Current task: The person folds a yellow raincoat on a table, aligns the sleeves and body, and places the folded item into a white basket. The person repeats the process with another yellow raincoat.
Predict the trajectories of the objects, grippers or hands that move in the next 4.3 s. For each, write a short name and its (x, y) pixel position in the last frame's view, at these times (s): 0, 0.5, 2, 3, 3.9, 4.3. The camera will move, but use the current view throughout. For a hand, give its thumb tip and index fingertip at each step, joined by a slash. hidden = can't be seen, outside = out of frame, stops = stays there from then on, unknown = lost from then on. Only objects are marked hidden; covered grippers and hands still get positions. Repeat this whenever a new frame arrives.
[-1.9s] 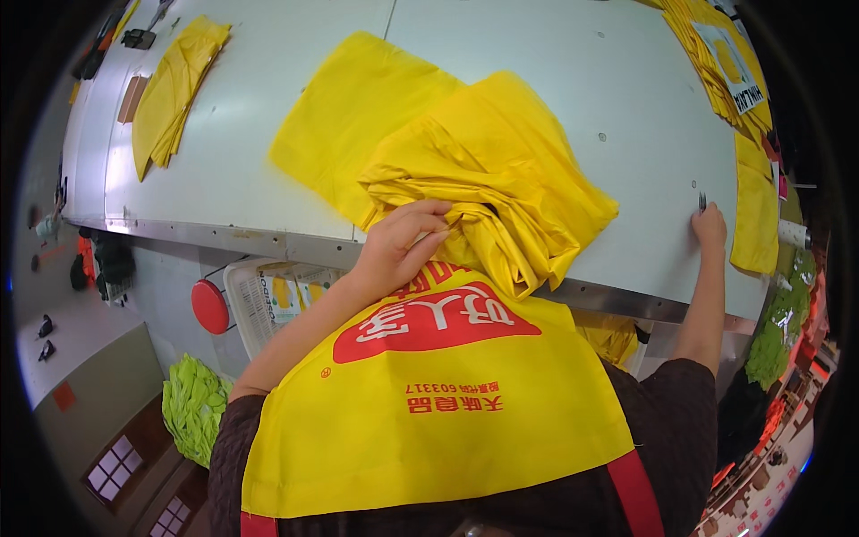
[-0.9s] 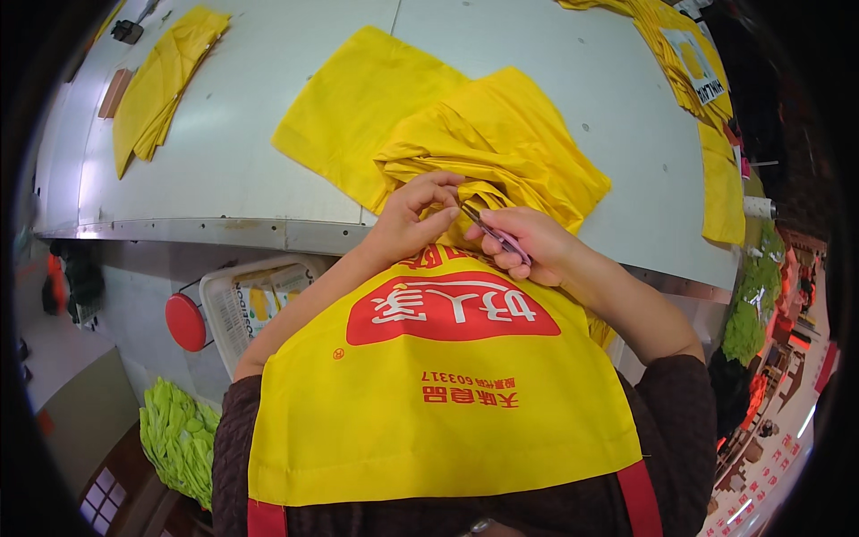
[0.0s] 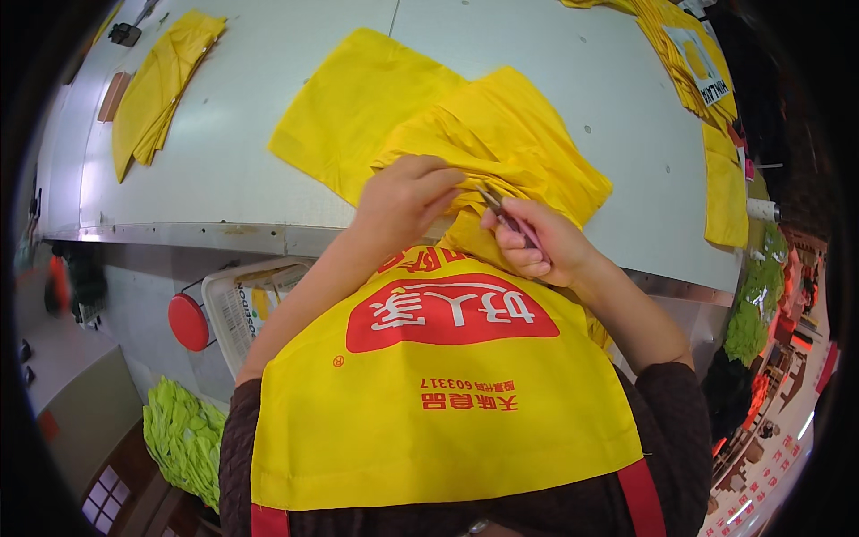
pink thread snips: (513, 223) (536, 217) (679, 207) stops
yellow raincoat: (494, 150) (497, 153) (491, 161) (545, 170) (496, 166) (494, 189)
yellow Poseidon packaging pouch: (352, 110) (352, 110) (352, 110) (375, 122) (366, 90) (389, 57)
left hand: (452, 194)/(454, 177) (453, 200)/(454, 194) (518, 210)/(513, 191) (394, 173)/(386, 164) (389, 145)/(387, 140) (417, 154)/(424, 142)
right hand: (506, 202)/(487, 228) (527, 190)/(506, 216) (512, 157)/(505, 136) (554, 172)/(545, 130) (490, 157)/(485, 116) (474, 145)/(471, 110)

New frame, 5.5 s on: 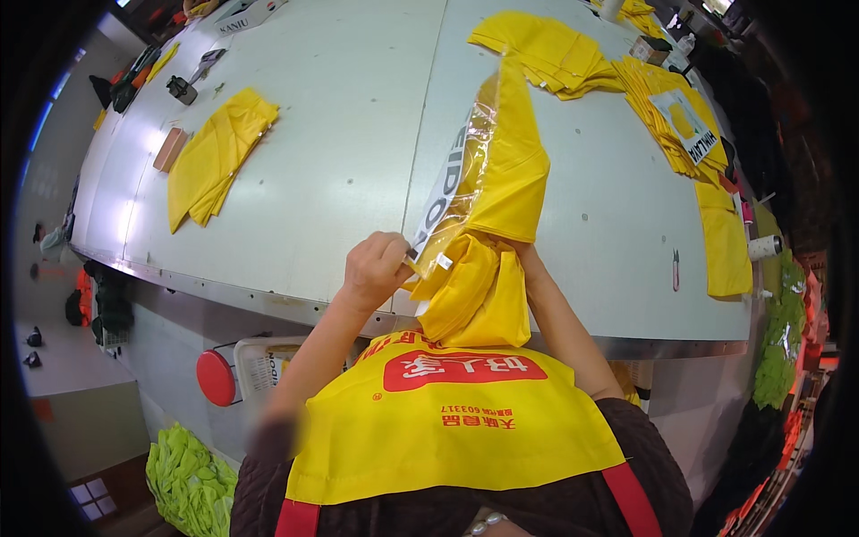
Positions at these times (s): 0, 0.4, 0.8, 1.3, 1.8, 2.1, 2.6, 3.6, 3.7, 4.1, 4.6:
yellow raincoat: (476, 289) (477, 275) (476, 279) (465, 213) (474, 209) (489, 189) (488, 212) (507, 235) (514, 232) (505, 219) (483, 234)
yellow Poseidon packaging pouch: (490, 175) (480, 172) (454, 204) (450, 151) (491, 153) (490, 137) (482, 157) (471, 155) (458, 167) (440, 158) (427, 154)
left hand: (409, 252)/(406, 246) (419, 292)/(420, 282) (415, 317)/(417, 304) (470, 251)/(467, 256) (467, 245)/(467, 258) (475, 237)/(474, 249) (485, 266)/(478, 273) (463, 199)/(464, 191) (471, 216)/(469, 210) (483, 206)/(465, 208) (464, 215)/(446, 217)
right hand: (493, 227)/(484, 211) (488, 192)/(489, 175) (471, 200)/(482, 176) (463, 164)/(465, 159) (496, 251)/(513, 214) (483, 263)/(487, 225) (498, 244)/(495, 229) (452, 204)/(462, 183) (439, 217)/(450, 192) (453, 183)/(449, 164) (438, 154)/(435, 142)

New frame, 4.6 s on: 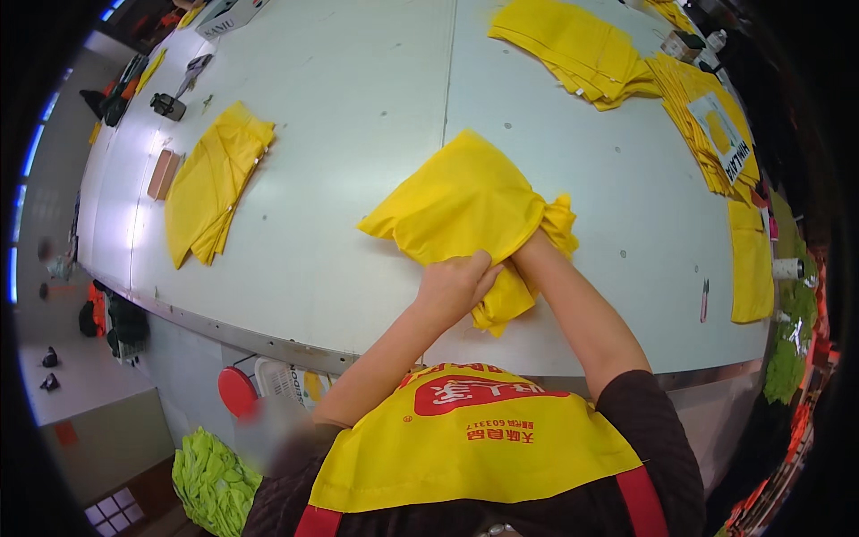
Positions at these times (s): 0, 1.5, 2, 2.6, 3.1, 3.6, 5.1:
yellow raincoat: (517, 282) (496, 292) (478, 303) (455, 258) (432, 259) (429, 287) (441, 289)
yellow Poseidon packaging pouch: (456, 204) (454, 209) (473, 218) (468, 212) (466, 204) (456, 223) (451, 244)
left hand: (498, 272)/(479, 275) (454, 285)/(449, 266) (431, 271)/(429, 256) (455, 328)/(454, 320) (430, 292)/(424, 289) (414, 309)/(410, 309) (482, 323)/(471, 318)
right hand: (465, 189)/(459, 171) (488, 258)/(491, 217) (501, 321)/(492, 289) (487, 269)/(479, 251) (462, 273)/(452, 238) (450, 301)/(428, 293) (511, 292)/(512, 293)

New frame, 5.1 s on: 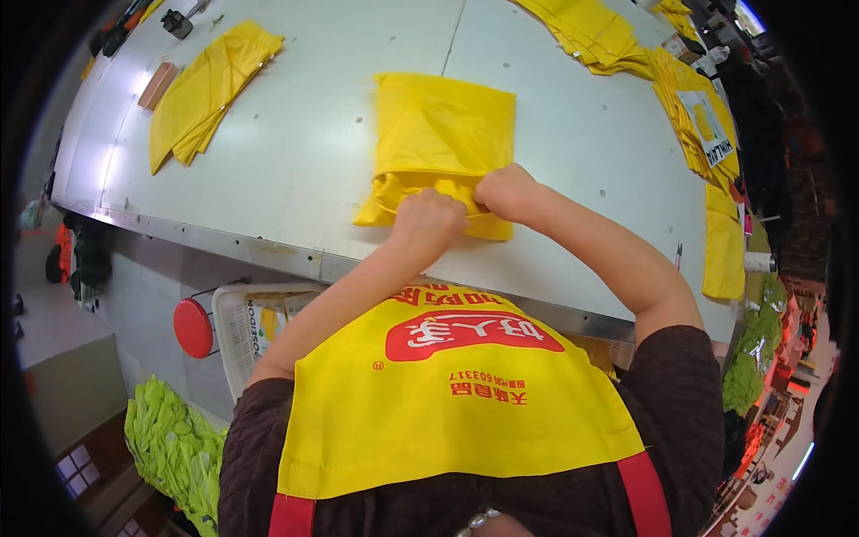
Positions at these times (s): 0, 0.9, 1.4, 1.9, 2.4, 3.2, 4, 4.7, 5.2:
yellow raincoat: (427, 188) (452, 191) (436, 191) (440, 204) (413, 207) (427, 191) hidden hidden hidden
yellow Poseidon packaging pouch: (443, 145) (452, 149) (449, 142) (444, 148) (442, 149) (445, 151) (461, 150) stops
left hand: (465, 223)/(455, 217) (478, 237)/(476, 220) (469, 226)/(460, 218) (435, 240)/(420, 236) (412, 245)/(406, 239) (453, 242)/(445, 234) (476, 210)/(470, 205) (482, 219)/(475, 215) (476, 215)/(468, 212)
right hand: (495, 202)/(495, 205) (517, 219)/(515, 213) (494, 215)/(494, 207) (486, 217)/(489, 207) (407, 214)/(396, 209) (481, 188)/(478, 181) (524, 196)/(523, 168) (508, 197)/(515, 173) (524, 203)/(527, 207)

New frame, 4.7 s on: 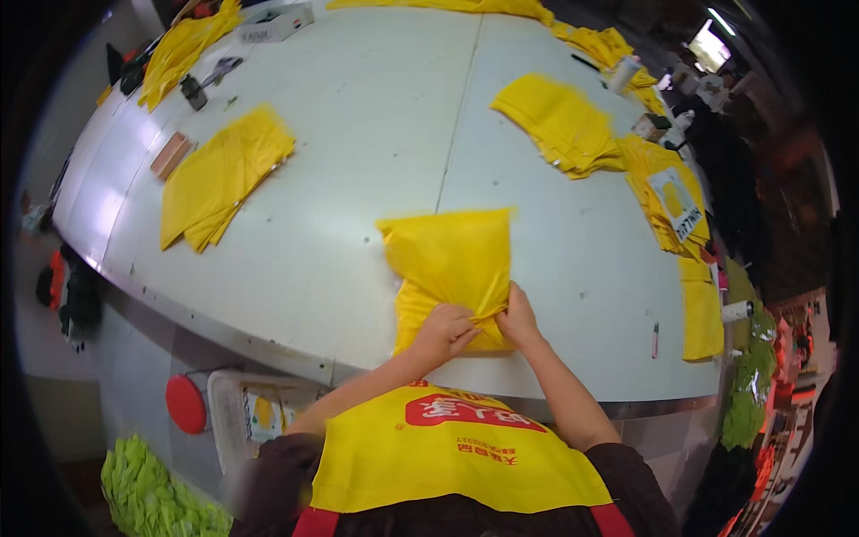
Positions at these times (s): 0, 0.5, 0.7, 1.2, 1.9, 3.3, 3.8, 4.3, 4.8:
yellow Poseidon packaging pouch: (452, 273) (446, 269) (442, 268) (436, 266) (454, 272) (365, 372) (247, 435) (261, 444) (261, 444)
left hand: (475, 334)/(469, 331) (470, 330)/(463, 328) (469, 331)/(463, 328) (435, 339)/(428, 316) (432, 314)/(430, 307) (291, 467)/(301, 460) (298, 525)/(303, 520) (353, 515)/(360, 517) (318, 454)/(316, 445)
right hand: (496, 309)/(501, 285) (511, 313)/(513, 316) (511, 317)/(515, 324) (476, 325)/(476, 328) (494, 345)/(490, 312) (337, 446)/(335, 416) (228, 489)/(219, 469) (316, 489)/(314, 478) (477, 462)/(482, 460)

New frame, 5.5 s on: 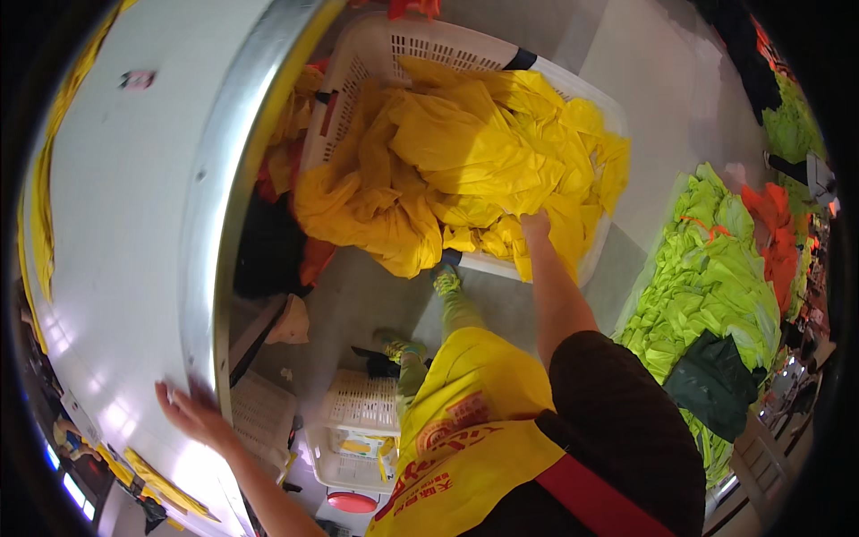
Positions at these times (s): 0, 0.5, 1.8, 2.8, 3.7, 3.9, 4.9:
yellow raincoat: (481, 154) (486, 147) outside outside outside outside (129, 368)
left hand: (170, 391)/(159, 382) (174, 390)/(163, 383) outside (301, 506)/(292, 486) outside outside (186, 433)/(168, 434)
right hand: (524, 211)/(530, 208) (487, 175)/(487, 178) outside unknown

